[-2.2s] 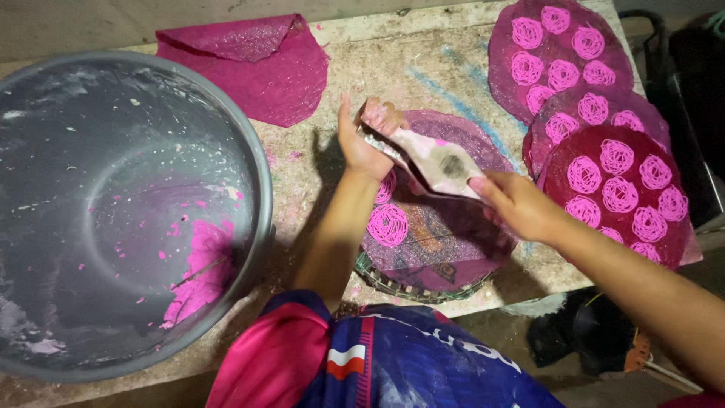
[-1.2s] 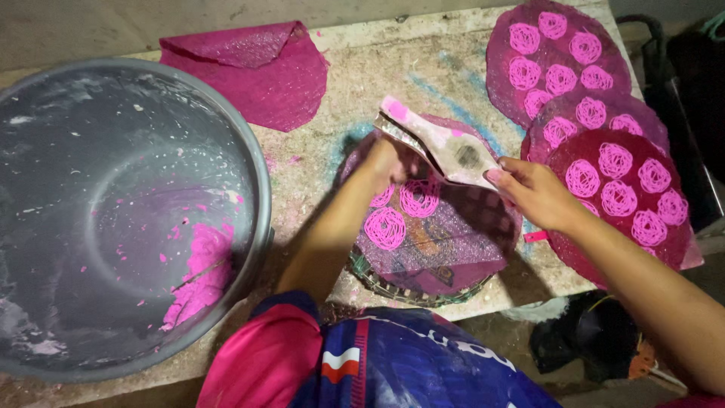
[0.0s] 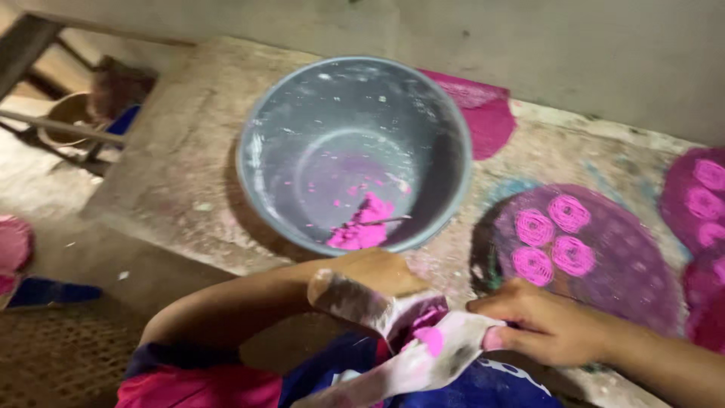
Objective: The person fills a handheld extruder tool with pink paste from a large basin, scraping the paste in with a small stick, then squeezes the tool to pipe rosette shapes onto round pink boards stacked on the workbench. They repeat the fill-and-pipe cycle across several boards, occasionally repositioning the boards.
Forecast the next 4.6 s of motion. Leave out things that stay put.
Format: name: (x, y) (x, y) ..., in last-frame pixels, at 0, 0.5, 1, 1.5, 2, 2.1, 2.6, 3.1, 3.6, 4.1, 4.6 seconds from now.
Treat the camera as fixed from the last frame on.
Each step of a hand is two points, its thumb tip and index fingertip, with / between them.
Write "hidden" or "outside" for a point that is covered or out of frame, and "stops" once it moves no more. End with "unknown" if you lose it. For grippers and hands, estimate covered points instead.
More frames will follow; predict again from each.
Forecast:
wooden hand-press extruder: (417, 340) (365, 216) (313, 153) (299, 164) (307, 185) (307, 186) (292, 165) (345, 188) (341, 177) (316, 154) (310, 143)
small scraper stick: (382, 221) (382, 221) (382, 221) (382, 221) (385, 219) (384, 226) (374, 230) (360, 211) (345, 190) (329, 167) (348, 153)
left hand: (418, 311)/(429, 295) (328, 232)/(345, 233) (328, 176)/(319, 152) (311, 175)/(295, 141) (307, 189)/(300, 165) (307, 190)/(301, 169) (301, 173)/(281, 136) (352, 207)/(357, 172) (342, 192)/(347, 155) (321, 170)/(311, 126) (311, 166)/(308, 143)
right hand: (485, 343)/(488, 341) (434, 180)/(415, 169) (353, 180)/(359, 160) (354, 203)/(352, 184) (409, 229)/(402, 225) (407, 244)/(406, 245) (388, 237)/(378, 229) (370, 203)/(370, 195) (346, 191)/(343, 181) (377, 193)/(374, 177) (413, 170)/(401, 162)

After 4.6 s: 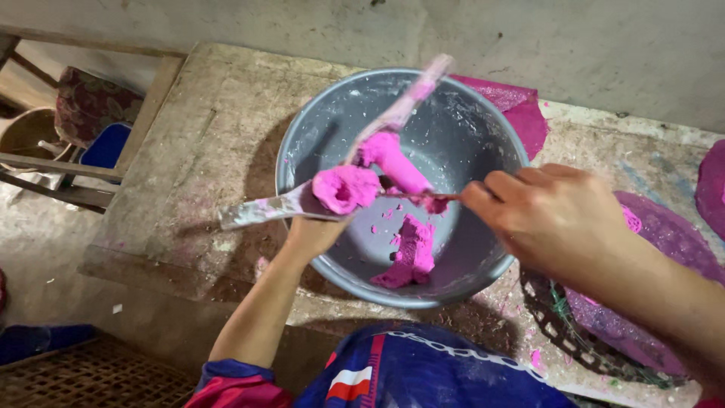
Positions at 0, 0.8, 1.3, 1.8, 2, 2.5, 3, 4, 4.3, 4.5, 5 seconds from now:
wooden hand-press extruder: (357, 176) (387, 202) (384, 191) (353, 156) (344, 155) (308, 140) (532, 275) outside outside (718, 331) (716, 326)
small scraper stick: (425, 197) (404, 220) (392, 208) (382, 198) (403, 192) (420, 250) (430, 251) (450, 252) stops
left hand: (361, 201)/(354, 175) (388, 209)/(384, 166) (386, 211)/(379, 154) (357, 168)/(332, 127) (352, 178)/(339, 129) (328, 170)/(323, 151) (475, 309)/(483, 269) (687, 255)/outside (684, 256)/(719, 245) (653, 229)/(676, 230) (650, 218)/(664, 228)
right hand: (508, 214)/(492, 206) (440, 234)/(429, 221) (432, 226)/(426, 212) (409, 226)/(394, 189) (434, 220)/(418, 192) (443, 258)/(437, 248) (652, 288)/(622, 195) outside outside outside/(708, 380) outside

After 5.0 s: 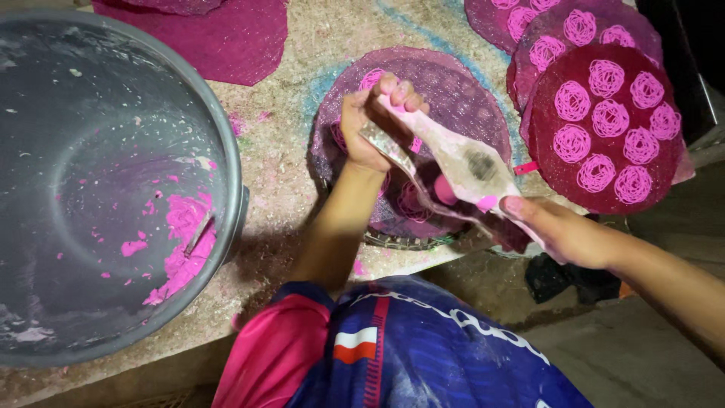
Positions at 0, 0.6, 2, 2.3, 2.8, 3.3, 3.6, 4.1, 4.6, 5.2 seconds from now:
wooden hand-press extruder: (462, 173) (476, 156) (504, 146) (518, 144) (519, 139) (502, 130) (469, 119) (476, 111) (481, 90) (454, 84)
left hand: (364, 91)/(382, 96) (404, 107)/(430, 156) (419, 55)/(441, 74) (434, 59)/(455, 73) (453, 126)/(459, 132) (420, 36)/(449, 47) (382, 40)/(408, 58) (394, 38)/(409, 52) (437, 60)/(456, 89) outside/(391, 4)
right hand: (513, 198)/(511, 230) (527, 190)/(502, 202) (552, 178)/(536, 209) (563, 176)/(551, 200) (563, 174)/(542, 183) (551, 149)/(524, 185) (522, 136)/(510, 167) (521, 128)/(517, 163) (524, 120)/(523, 142) (507, 94)/(496, 133)

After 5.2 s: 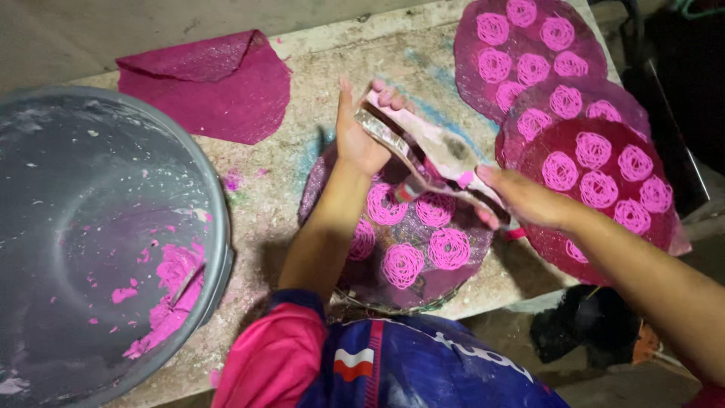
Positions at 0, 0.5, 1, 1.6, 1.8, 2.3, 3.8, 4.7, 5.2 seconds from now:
wooden hand-press extruder: (436, 159) (427, 130) (428, 117) (455, 107) (408, 153) outside outside outside outside
small scraper stick: (186, 286) (186, 286) (186, 286) (186, 286) (186, 286) (186, 286) hidden (176, 272) (159, 325)
left hand: (337, 78)/(375, 90) (338, 77)/(358, 96) (339, 63)/(362, 79) (397, 136)/(393, 112) (379, 201)/(364, 165) outside (13, 313)/outside outside outside
right hand: (488, 168)/(480, 202) (466, 145)/(478, 158) (470, 135)/(483, 141) (484, 138)/(492, 150) (458, 213)/(455, 189) outside (1, 354)/outside (209, 265)/(192, 269) (191, 322)/(181, 315)

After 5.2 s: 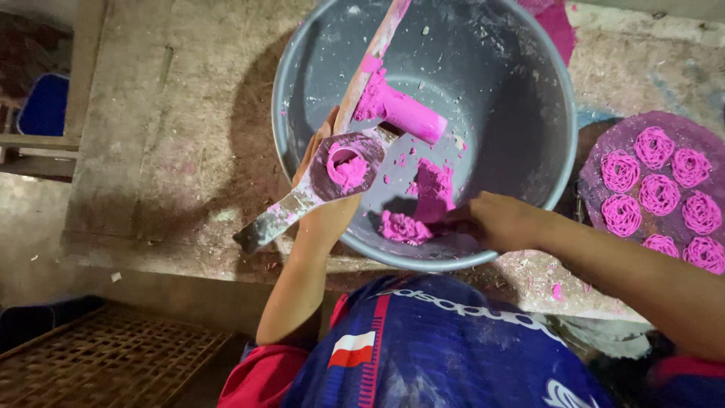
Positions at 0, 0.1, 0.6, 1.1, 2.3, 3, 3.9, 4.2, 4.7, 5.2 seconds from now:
wooden hand-press extruder: (355, 147) (352, 143) (419, 168) (408, 155) (418, 144) (405, 155) (616, 253) (582, 324) (720, 256) outside
small scraper stick: (439, 224) (450, 231) (443, 181) hidden (444, 162) hidden hidden (410, 196) stops
round purple mesh board with rosettes: (659, 198) (659, 198) (659, 198) (659, 198) (659, 198) (659, 198) (659, 198) (659, 198) (659, 198) (630, 194)
left hand: (370, 157)/(348, 121) (368, 155)/(347, 113) (417, 204)/(420, 150) (410, 184)/(413, 129) (401, 154)/(402, 92) (401, 182)/(416, 114) (507, 276)/(522, 232) (562, 330)/(585, 280) (668, 270)/(703, 212) (532, 206)/(532, 166)
right hand: (467, 232)/(446, 223) (476, 235)/(449, 227) (481, 210)/(476, 198) (468, 213)/(460, 194) (476, 187)/(470, 171) (445, 198)/(439, 172) outside (659, 369)/(676, 342) outside/(675, 294) outside

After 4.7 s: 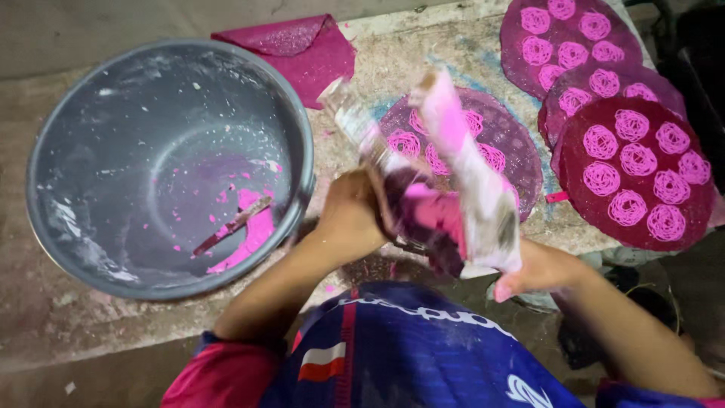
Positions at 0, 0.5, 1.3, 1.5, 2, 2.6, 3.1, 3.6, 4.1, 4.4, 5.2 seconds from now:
wooden hand-press extruder: (442, 198) (653, 180) (570, 198) (588, 194) (550, 173) (555, 159) (556, 155) (631, 191) (649, 215) (655, 211) (651, 234)
folded plain magenta mesh sheet: (300, 54) (300, 54) (300, 54) (300, 54) (300, 54) (300, 54) (300, 54) (300, 54) (302, 54) (446, 13) (441, 144)
round purple mesh board with rosettes: (459, 164) (446, 162) (443, 150) stops
left hand: (405, 225)/(402, 167) (364, 199)/(353, 164) (498, 90)/(570, 67) (517, 97)/(560, 74) (476, 91)/(496, 87) (490, 76)/(510, 76) (482, 130)/(497, 152) (384, 78)/(381, 60) (343, 52)/(337, 45) (408, 2)/outside (366, 109)/(353, 107)
right hand: (497, 298)/(450, 242) (645, 282)/(591, 199) (641, 258)/(575, 255) (668, 250)/(623, 263) (611, 199)/(579, 218) (603, 198)/(590, 224) (600, 187)/(570, 200) (640, 250)/(597, 220) (657, 262)/(624, 223) (649, 268)/(613, 229) (642, 286)/(615, 241)

